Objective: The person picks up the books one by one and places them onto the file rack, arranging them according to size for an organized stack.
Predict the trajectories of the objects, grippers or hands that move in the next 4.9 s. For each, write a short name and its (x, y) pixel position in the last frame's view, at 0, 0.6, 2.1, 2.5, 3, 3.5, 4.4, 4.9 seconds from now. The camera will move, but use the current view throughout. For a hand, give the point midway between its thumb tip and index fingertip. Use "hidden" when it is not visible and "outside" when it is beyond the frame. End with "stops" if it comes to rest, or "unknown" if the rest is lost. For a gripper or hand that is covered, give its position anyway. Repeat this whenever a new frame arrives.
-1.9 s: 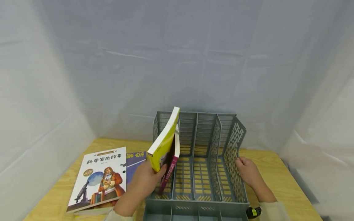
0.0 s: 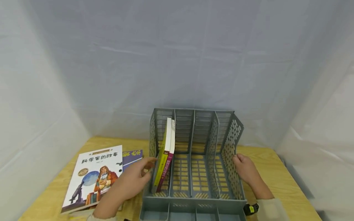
left hand: (151, 161) (148, 166) (149, 167) (149, 167) (117, 158) (85, 178) (85, 179) (79, 181)

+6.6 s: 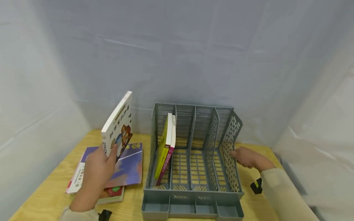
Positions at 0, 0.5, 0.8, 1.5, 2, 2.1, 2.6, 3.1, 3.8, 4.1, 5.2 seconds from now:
white book with scientist illustration: (118, 127) (121, 141) (122, 142) (123, 142) (123, 142) (123, 142) (123, 142) (123, 142) (125, 143) (126, 143) (107, 125)
left hand: (113, 142) (117, 161) (119, 161) (119, 160) (119, 159) (119, 159) (119, 158) (120, 158) (121, 163) (121, 165) (112, 146)

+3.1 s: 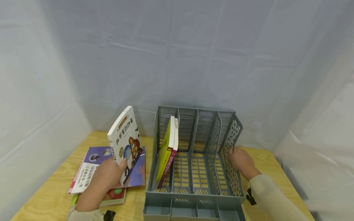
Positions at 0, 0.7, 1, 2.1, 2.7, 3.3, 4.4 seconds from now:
white book with scientist illustration: (125, 144) (128, 144) (128, 145) (110, 127) (120, 132) (154, 134) (164, 148)
left hand: (122, 160) (123, 165) (123, 167) (115, 148) (126, 143) (152, 151) (159, 161)

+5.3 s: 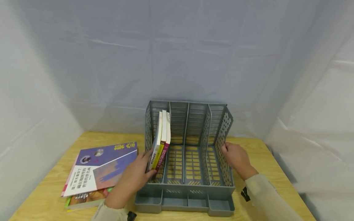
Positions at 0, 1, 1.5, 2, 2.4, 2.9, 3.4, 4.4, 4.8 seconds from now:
thin purple book: (102, 168) (102, 168) (102, 168) (107, 169) (108, 168) (109, 167) (109, 164) (103, 154) (109, 168)
pink picture book with crab: (66, 187) (66, 187) (66, 187) (66, 187) (66, 187) (75, 173) (74, 161) (84, 127) (87, 150)
left hand: (151, 157) (142, 160) (106, 160) (72, 177) (71, 183) (70, 183) (72, 167) (64, 141) (67, 161)

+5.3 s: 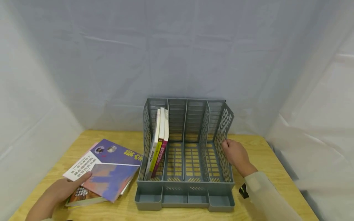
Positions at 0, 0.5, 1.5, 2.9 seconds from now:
thin purple book: (105, 169) (102, 168) (112, 145) hidden
left hand: (79, 178) (77, 161) (108, 157) unknown

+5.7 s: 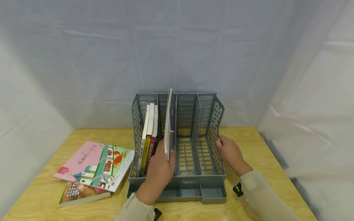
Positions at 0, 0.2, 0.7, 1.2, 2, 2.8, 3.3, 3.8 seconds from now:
thin purple book: (169, 127) (173, 131) (174, 136) (175, 135) (175, 138) stops
left hand: (167, 142) (170, 147) (171, 148) (175, 149) (125, 142) (133, 157) (127, 157) unknown

